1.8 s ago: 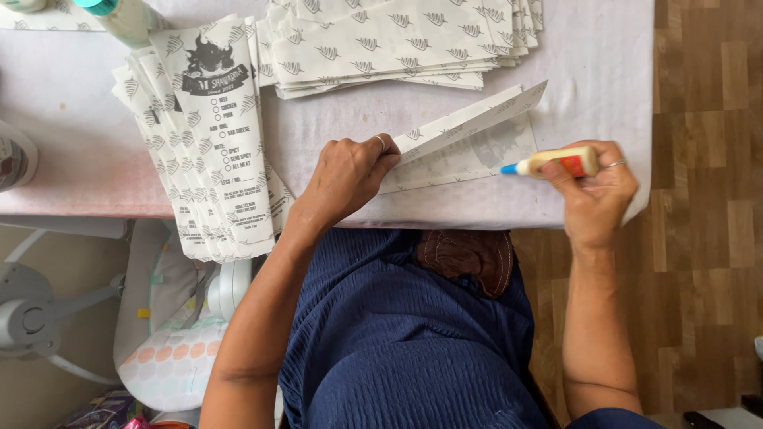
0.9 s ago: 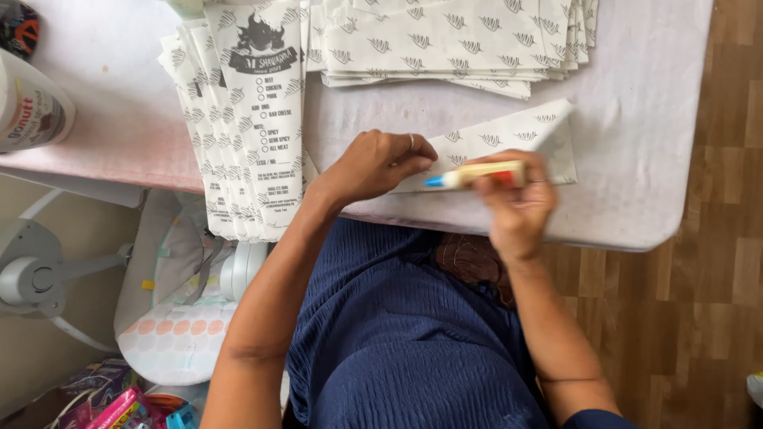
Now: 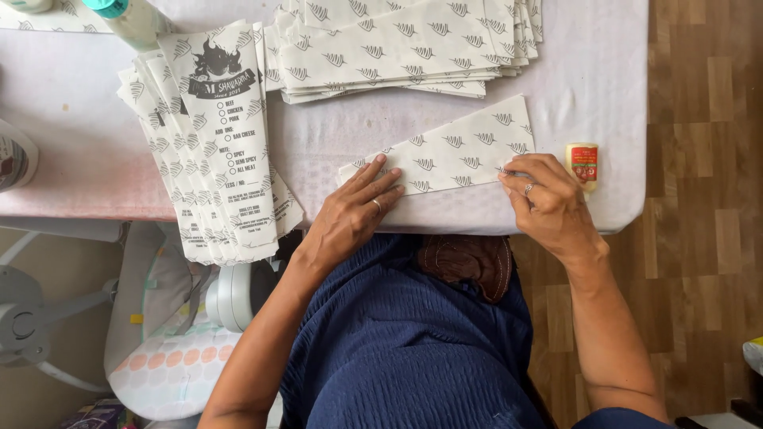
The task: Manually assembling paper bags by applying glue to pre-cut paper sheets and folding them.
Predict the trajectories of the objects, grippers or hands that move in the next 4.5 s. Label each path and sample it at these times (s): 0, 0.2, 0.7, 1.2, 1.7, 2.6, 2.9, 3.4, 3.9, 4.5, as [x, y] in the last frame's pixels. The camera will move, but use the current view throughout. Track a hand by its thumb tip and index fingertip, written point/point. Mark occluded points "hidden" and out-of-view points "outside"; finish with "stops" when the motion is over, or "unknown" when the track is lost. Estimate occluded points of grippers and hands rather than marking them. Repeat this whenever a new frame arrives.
glue bottle with blue nozzle: [583, 166] [583, 166] [583, 166] [583, 166] [583, 166] [577, 162] [499, 163] [604, 155] [483, 166] [395, 174]
printed white paper bag: [444, 153] [442, 154] [439, 159] [433, 175] [406, 96] [411, 22] stops
printed white paper bag: [229, 137] [229, 137] [229, 137] [229, 137] [203, 122] [447, 145] [454, 137] [461, 138] [453, 136] [452, 133]
left hand: [395, 199]/[404, 191] [393, 216]/[407, 190] [367, 215]/[353, 215] [416, 221]/[424, 186] [186, 155]/[181, 154] [402, 164]/[394, 174] [394, 164]/[392, 166] [398, 157]/[388, 165] [390, 152]/[387, 154] [389, 154]/[387, 155]
right hand: [510, 182]/[501, 180] [480, 164]/[473, 155] [451, 174]/[469, 115] [503, 116]/[521, 94] [466, 94]/[444, 85] [559, 168]/[595, 153] [487, 169]/[509, 157] [592, 151]/[624, 154] [475, 170]/[497, 161] [397, 179]/[413, 168]

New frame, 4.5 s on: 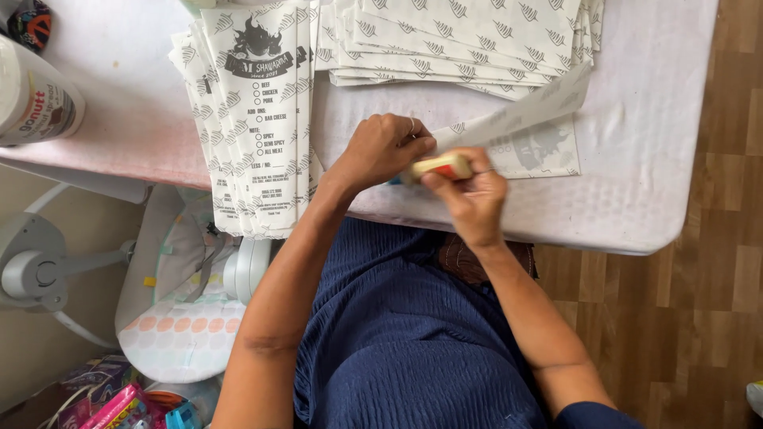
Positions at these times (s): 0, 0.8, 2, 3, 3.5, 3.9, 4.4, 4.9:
glue bottle with blue nozzle: [436, 168] [637, 178] [637, 178] [637, 178] [660, 176] [559, 176] [671, 179] [563, 172]
printed white paper bag: [495, 133] [481, 144] [470, 151] [487, 81] stops
printed white paper bag: [265, 117] [265, 117] [265, 117] [493, 143] [508, 144] [510, 145] [514, 144] [511, 137]
printed white paper bag: hidden hidden hidden [249, 108] [264, 115] stops
left hand: [430, 148]/[427, 149] [434, 182]/[444, 176] [440, 224]/[392, 147] [237, 132]/[218, 124] [464, 179]/[463, 159] [454, 156]/[448, 157] [450, 141]/[438, 150] [447, 136]/[443, 136]
right hand: [436, 173]/[454, 164] [548, 182]/[543, 173] [490, 174]/[539, 92] [525, 173]/[519, 160] [637, 173]/[664, 168] [541, 180]/[564, 166] [666, 175]/[692, 184] [550, 172]/[576, 164]

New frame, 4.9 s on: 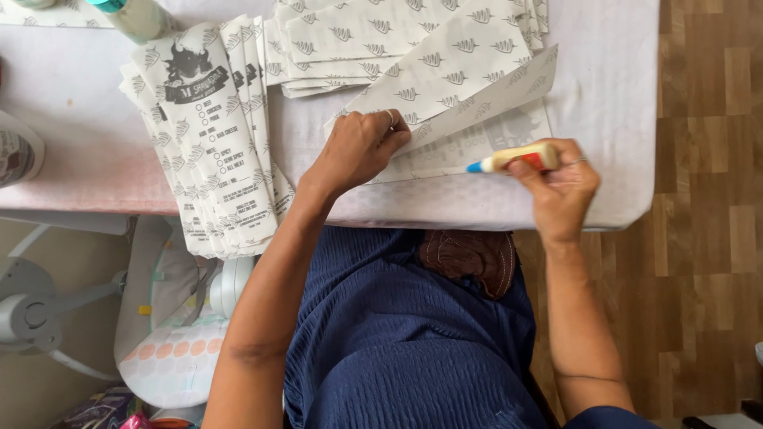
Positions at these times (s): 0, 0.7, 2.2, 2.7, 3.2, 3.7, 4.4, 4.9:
glue bottle with blue nozzle: [517, 160] [437, 175] [608, 168] [608, 168] [634, 150] [514, 158] [553, 150] [398, 169]
printed white paper bag: [215, 137] [215, 137] [431, 179] [441, 140] [449, 133] [459, 134] [456, 132] [460, 127]
left hand: [403, 136]/[399, 136] [411, 150]/[406, 143] [392, 216]/[391, 202] [226, 151]/[229, 152] [405, 169]/[406, 161] [394, 150]/[387, 156] [392, 146]/[387, 152] [388, 145]/[388, 145]
right hand: [509, 160]/[532, 150] [437, 179]/[445, 165] [537, 90]/[526, 59] [525, 169]/[510, 142] [606, 158]/[641, 141] [495, 161]/[521, 143] [534, 149]/[570, 143] [385, 177]/[402, 161]

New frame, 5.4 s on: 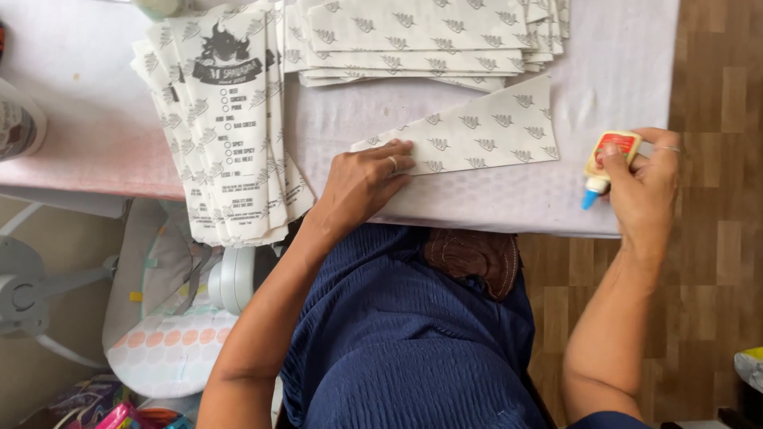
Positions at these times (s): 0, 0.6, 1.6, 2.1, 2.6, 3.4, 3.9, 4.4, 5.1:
glue bottle with blue nozzle: [610, 161] [618, 158] [618, 158] [618, 158] [618, 158] [531, 169] [639, 164] [537, 166] [509, 165]
printed white paper bag: [463, 135] [459, 139] [458, 139] [420, 24] [459, 94] stops
printed white paper bag: [232, 122] [232, 122] [232, 122] [383, 173] [465, 138] [484, 138] stops
left hand: [410, 178]/[416, 167] [411, 187]/[418, 177] [468, 222]/[458, 156] [349, 189]/[345, 159] [317, 138]/[320, 121] [431, 156]/[426, 157] [427, 149]/[422, 153] [424, 147]/[426, 145] [422, 168]/[427, 157]
right hand: [614, 146]/[635, 131] [525, 153]/[514, 148] [509, 141]/[538, 83] [497, 59]/[493, 24] [525, 171]/[509, 145] [522, 176]/[542, 161] [637, 162]/[665, 169] [526, 166]/[552, 157] [523, 165]/[538, 150]

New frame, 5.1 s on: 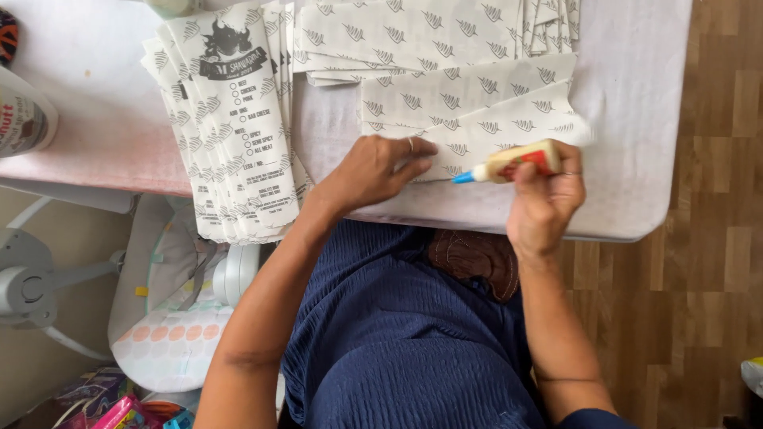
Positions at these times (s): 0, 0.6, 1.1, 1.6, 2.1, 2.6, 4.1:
glue bottle with blue nozzle: [515, 163] [577, 207] [608, 190] [625, 136] [635, 146] [658, 154] [499, 158]
printed white paper bag: [489, 135] [481, 140] [483, 141] [422, 34] stops
printed white paper bag: [248, 117] [248, 117] [248, 117] [454, 183] [465, 133] [470, 129] [479, 128]
left hand: [427, 164]/[431, 154] [430, 195]/[446, 175] [393, 206]/[381, 207] [424, 213]/[442, 193] [222, 148]/[204, 121] [436, 166]/[435, 155] [420, 136]/[417, 137]
right hand: [529, 163]/[545, 148] [601, 189]/[593, 182] [624, 170]/[617, 165] [614, 125]/[633, 100] [541, 162]/[546, 137] [627, 160]/[660, 142] [475, 161]/[502, 150]

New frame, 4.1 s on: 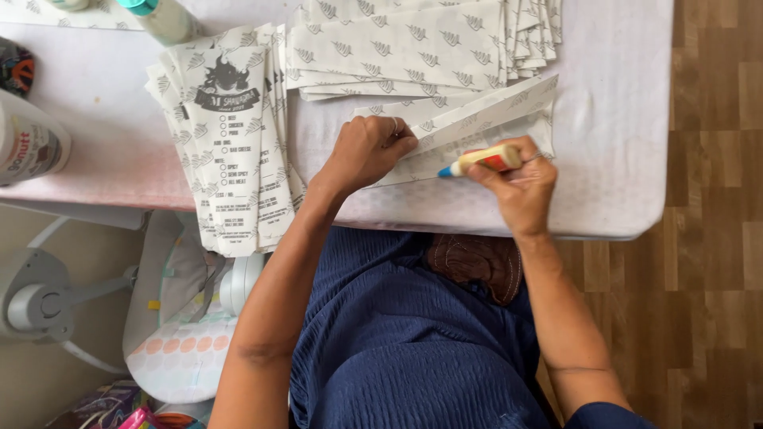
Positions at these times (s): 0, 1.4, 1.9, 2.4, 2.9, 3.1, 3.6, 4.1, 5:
glue bottle with blue nozzle: [485, 161] [520, 200] [614, 157] [610, 143] [605, 144] [647, 147] [499, 167] [585, 170] [594, 155]
printed white paper bag: [467, 133] [454, 140] [439, 153] [459, 126] [399, 48] stops
printed white paper bag: [229, 145] [229, 145] [229, 145] [320, 155] [451, 139] [456, 137] [460, 137] [458, 139] [455, 143]
left hand: [409, 144]/[407, 145] [427, 217]/[430, 182] [424, 236]/[407, 182] [289, 187]/[282, 172] [348, 162]/[351, 142] [420, 175]/[417, 156] [413, 163]/[409, 159] [410, 167]/[401, 174] [384, 151]/[377, 159]
right hand: [464, 166]/[490, 153] [530, 184]/[528, 163] [601, 144]/[619, 136] [506, 170]/[502, 150] [602, 165]/[624, 132] [615, 155]/[658, 143] [481, 170]/[501, 159] [590, 173]/[611, 165] [586, 152]/[612, 155]

